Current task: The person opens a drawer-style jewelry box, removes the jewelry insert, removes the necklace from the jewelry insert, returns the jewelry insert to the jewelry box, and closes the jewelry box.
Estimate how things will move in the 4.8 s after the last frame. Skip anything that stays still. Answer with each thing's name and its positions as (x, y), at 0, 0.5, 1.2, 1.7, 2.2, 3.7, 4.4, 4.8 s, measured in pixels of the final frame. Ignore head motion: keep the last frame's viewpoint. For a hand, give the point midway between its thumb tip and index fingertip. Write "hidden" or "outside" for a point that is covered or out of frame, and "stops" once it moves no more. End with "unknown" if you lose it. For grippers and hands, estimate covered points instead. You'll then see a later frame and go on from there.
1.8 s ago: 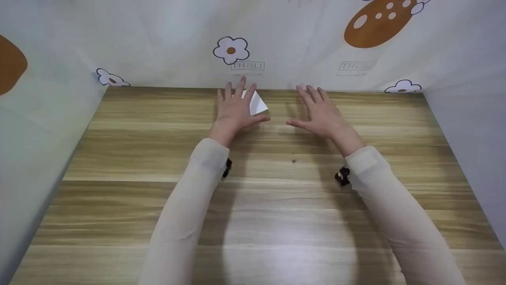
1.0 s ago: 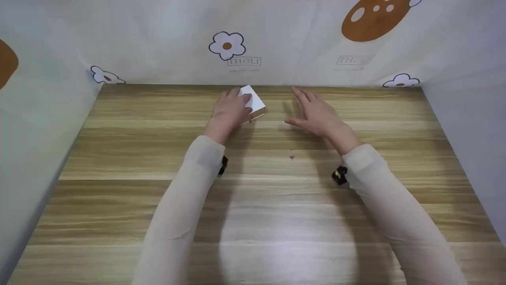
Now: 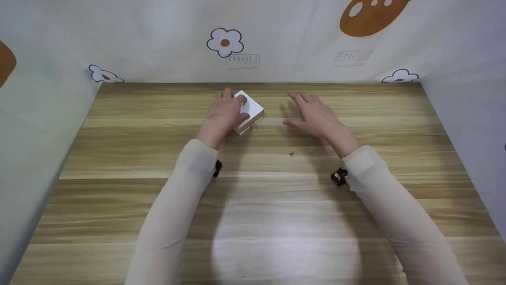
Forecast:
white jewelry box sleeve: (248, 110) (249, 117) (250, 126) stops
tan jewelry box drawer: (253, 123) (254, 130) (261, 132) (262, 130) hidden hidden hidden hidden
left hand: (244, 110) (243, 118) (247, 127) (251, 127) stops
right hand: (283, 109) (286, 112) (283, 115) (279, 117) (274, 125) (263, 128) stops

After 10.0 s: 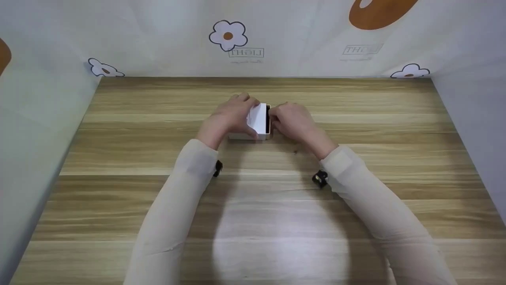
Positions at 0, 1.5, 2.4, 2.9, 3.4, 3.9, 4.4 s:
right hand: (271, 124) (276, 124) (279, 124) (281, 125) (283, 124) (286, 126) (288, 126)

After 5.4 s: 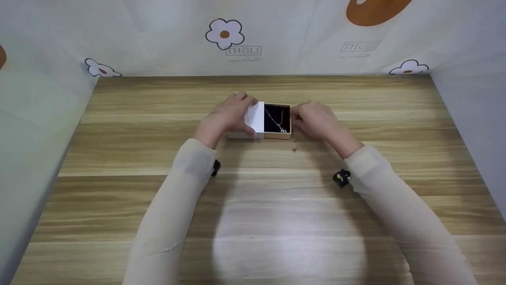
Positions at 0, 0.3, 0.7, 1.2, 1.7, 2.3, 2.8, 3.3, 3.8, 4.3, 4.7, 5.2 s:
right hand: (291, 125) (292, 125) (293, 124) (293, 125) (294, 125) (296, 126) (295, 125) (295, 115) (286, 114) (277, 115) (274, 117) (273, 119)

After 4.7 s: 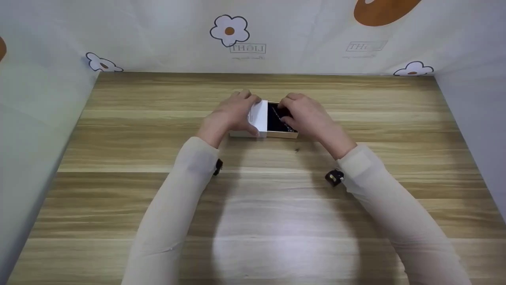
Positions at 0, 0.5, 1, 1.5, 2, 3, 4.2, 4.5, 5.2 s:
right hand: (277, 116) (276, 118) (274, 119) (273, 120) (273, 120) (274, 121) (272, 116) (276, 110) (290, 106)

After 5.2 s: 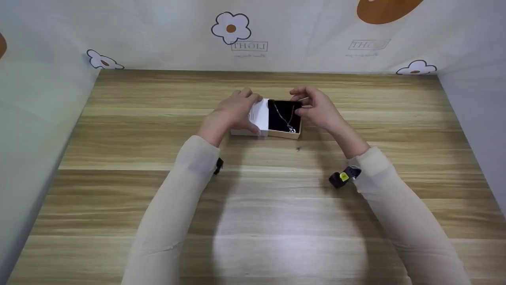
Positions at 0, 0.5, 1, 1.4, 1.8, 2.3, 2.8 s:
black jewelry insert with necklace: (284, 116) (285, 115) (285, 114) (287, 108) (289, 102) (289, 92) (291, 86)
left hand: (258, 119) (258, 119) (258, 119) (258, 119) (258, 119) (259, 117) (269, 114)
right hand: (291, 105) (294, 106) (294, 105) (298, 97) (301, 92) (305, 80) (309, 76)

